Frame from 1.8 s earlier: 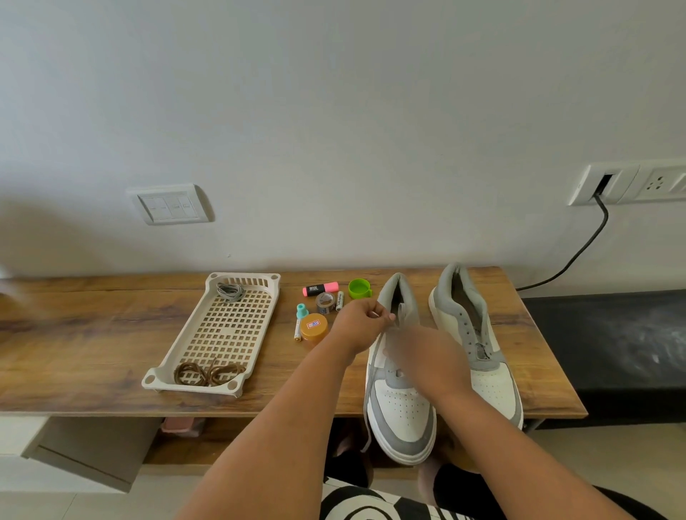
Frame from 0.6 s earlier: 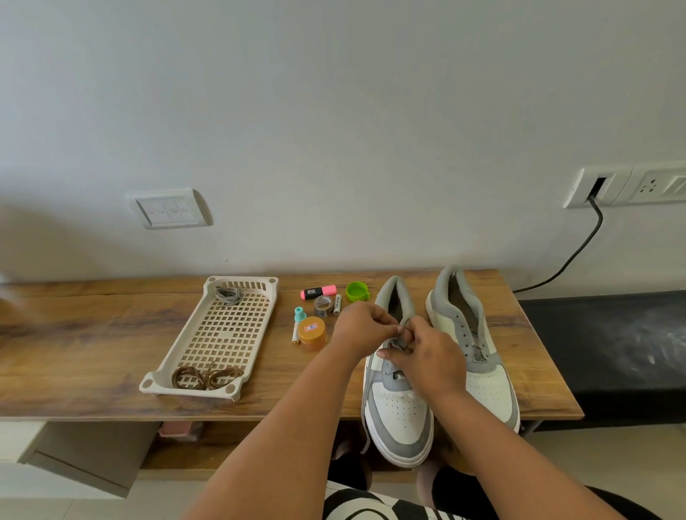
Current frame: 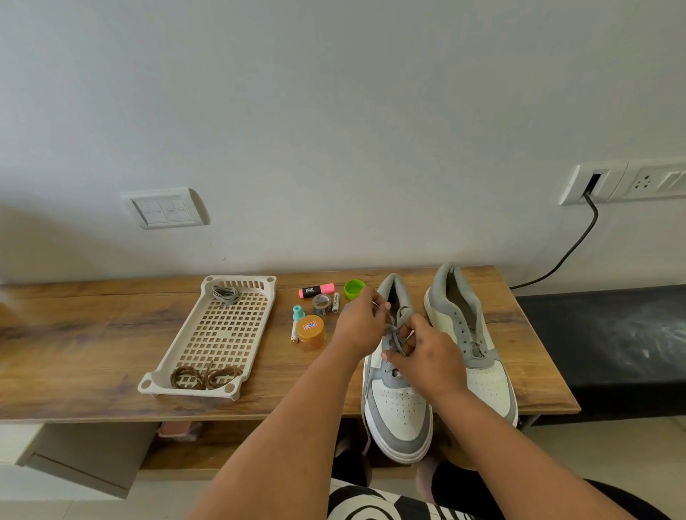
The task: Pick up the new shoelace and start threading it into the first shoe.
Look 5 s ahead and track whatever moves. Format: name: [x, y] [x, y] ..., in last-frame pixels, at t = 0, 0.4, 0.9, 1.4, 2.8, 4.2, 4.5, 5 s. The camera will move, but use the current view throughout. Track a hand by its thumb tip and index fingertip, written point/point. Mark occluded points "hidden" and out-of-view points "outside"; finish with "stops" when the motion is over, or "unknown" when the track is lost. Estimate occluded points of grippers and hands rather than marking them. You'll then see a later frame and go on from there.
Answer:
grey shoelace: [393, 338] [394, 338] [394, 343] [392, 342] [397, 351] [395, 341] stops
left hand: [387, 302]/[383, 308] [397, 314]/[380, 324] [388, 323]/[381, 331] [395, 309]/[379, 330] [349, 308]/[358, 325] [384, 322]/[385, 307] [395, 332]/[393, 320] [392, 333]/[389, 327]
right hand: [382, 349]/[403, 336] [386, 357]/[403, 338] [391, 368]/[404, 353] [394, 362]/[400, 353] [433, 368]/[450, 389] [416, 300]/[418, 296] [398, 314]/[404, 311] [392, 320]/[402, 315]

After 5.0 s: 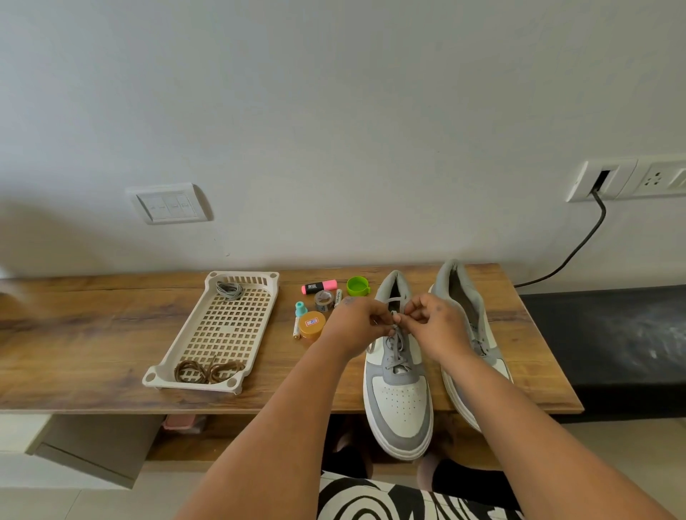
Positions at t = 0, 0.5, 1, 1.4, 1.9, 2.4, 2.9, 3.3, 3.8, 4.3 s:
left hand: [393, 330]/[390, 324] [390, 329]/[391, 323] [389, 327]/[390, 324] [390, 326]/[389, 323] [385, 327]/[382, 318] [361, 325]/[366, 295] [376, 314]/[362, 288] [382, 323]/[369, 304] [383, 323]/[378, 312] [388, 316]/[392, 301]
right hand: [394, 317]/[404, 312] [400, 316]/[399, 318] [382, 335]/[399, 338] [398, 346]/[410, 355] [433, 375]/[443, 379] [456, 410]/[469, 406] [403, 352]/[420, 346] [402, 358]/[415, 366] [420, 400]/[430, 405] [412, 325]/[419, 331]

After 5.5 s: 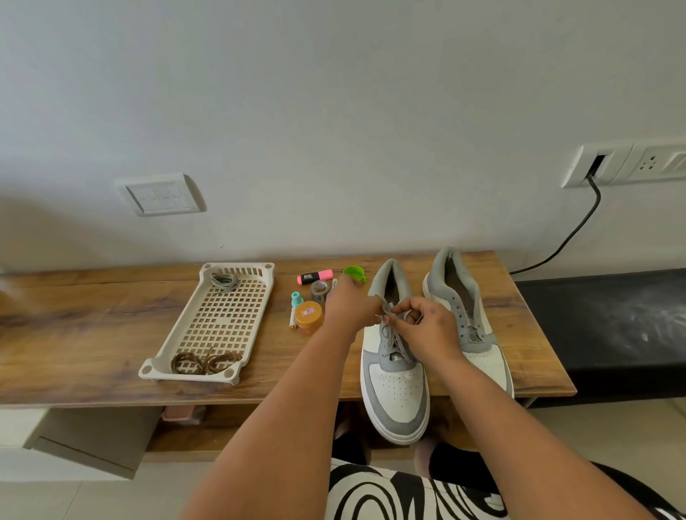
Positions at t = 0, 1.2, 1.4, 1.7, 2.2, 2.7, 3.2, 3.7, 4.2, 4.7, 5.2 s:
left hand: [378, 303]/[363, 288] [384, 314]/[387, 309] [387, 311]/[388, 305] [390, 316]/[387, 307] [386, 319]/[387, 311] [386, 315]/[384, 308] [385, 313]/[383, 309] [394, 319]/[384, 311] stops
right hand: [384, 315]/[393, 311] [395, 322]/[400, 329] [396, 321]/[397, 333] [390, 317]/[396, 334] [389, 320]/[395, 328] [381, 317]/[400, 310] [386, 304]/[391, 307] [387, 302]/[388, 307] [390, 294]/[391, 303] [434, 258]/[431, 261] [460, 245]/[464, 246]

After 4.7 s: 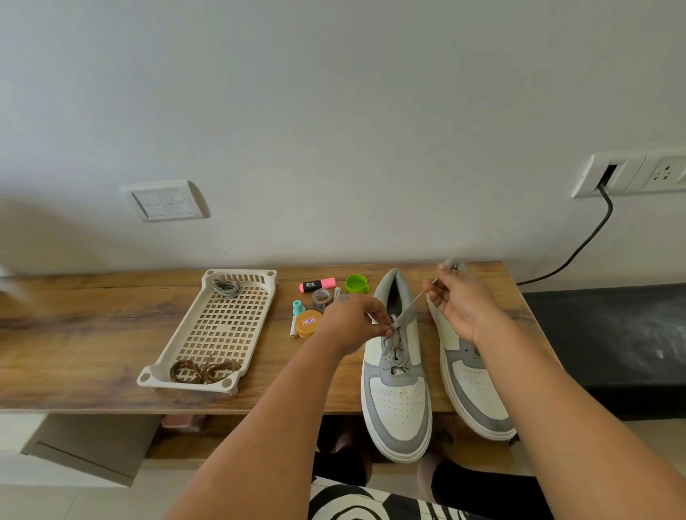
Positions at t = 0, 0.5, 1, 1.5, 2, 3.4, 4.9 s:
left hand: [393, 330]/[388, 324] [393, 329]/[388, 323] [403, 306]/[384, 339] [389, 337]/[388, 338] [375, 353]/[376, 331] [389, 329]/[390, 320] [386, 323]/[391, 320]
right hand: [438, 269]/[435, 272] [465, 257]/[469, 257] [429, 268]/[434, 268] [432, 270]/[437, 270] [449, 263]/[451, 263] [403, 320]/[393, 318] [383, 336]/[399, 351]

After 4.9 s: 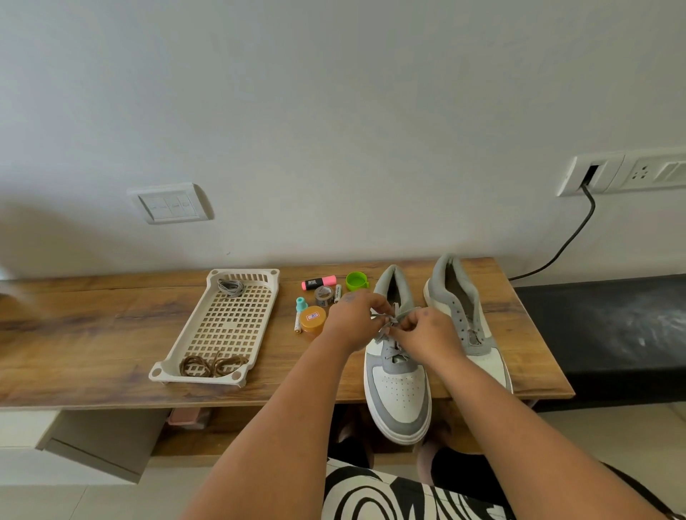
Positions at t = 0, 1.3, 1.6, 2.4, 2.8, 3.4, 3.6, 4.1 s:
right hand: [384, 326]/[399, 341] [392, 325]/[393, 317] [401, 317]/[394, 310] [391, 330]/[399, 330] [391, 325]/[396, 331] [392, 327]/[399, 331] [394, 326]/[399, 329] [393, 333]/[403, 327]

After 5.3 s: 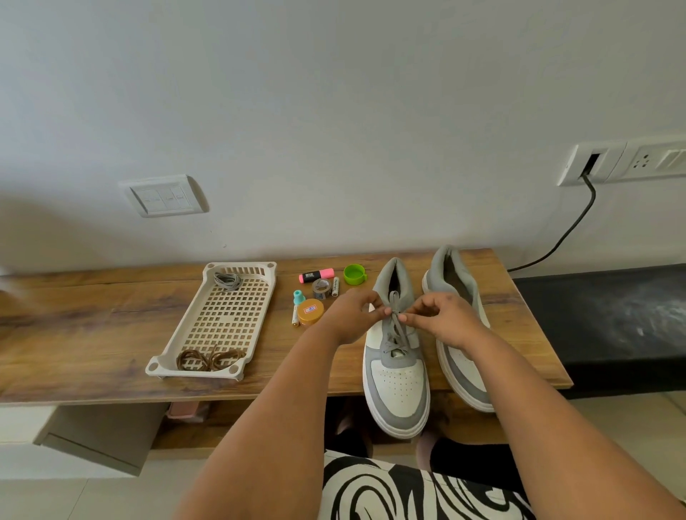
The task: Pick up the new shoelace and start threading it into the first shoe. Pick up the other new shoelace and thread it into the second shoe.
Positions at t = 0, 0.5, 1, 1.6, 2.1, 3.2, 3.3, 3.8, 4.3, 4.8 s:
white and grey sneaker: [396, 359] [396, 359] [397, 347] [398, 333] [396, 326] stops
grey shoelace: [394, 329] [393, 324] [397, 302] [397, 302] [397, 302] [397, 302] [397, 302] [397, 302] [397, 302] hidden
grey shoelace: [226, 280] [226, 280] [226, 280] [226, 280] [226, 280] [248, 240] [292, 226] [517, 295] [463, 301] [490, 306]
left hand: [392, 307]/[382, 314] [379, 304]/[370, 295] [378, 357]/[377, 315] [384, 312]/[379, 317] [242, 262]/[249, 248] [232, 248]/[219, 251] [278, 235]/[275, 239] [506, 289]/[509, 297] [456, 305]/[462, 298] [410, 296]/[423, 277]
right hand: [397, 317]/[407, 317] [401, 307]/[407, 302] [401, 348]/[414, 312] [405, 311]/[425, 290] [254, 273]/[259, 274] [245, 254]/[237, 248] [282, 240]/[276, 235] [538, 305]/[541, 293] [481, 328]/[480, 287] [501, 293]/[489, 285]

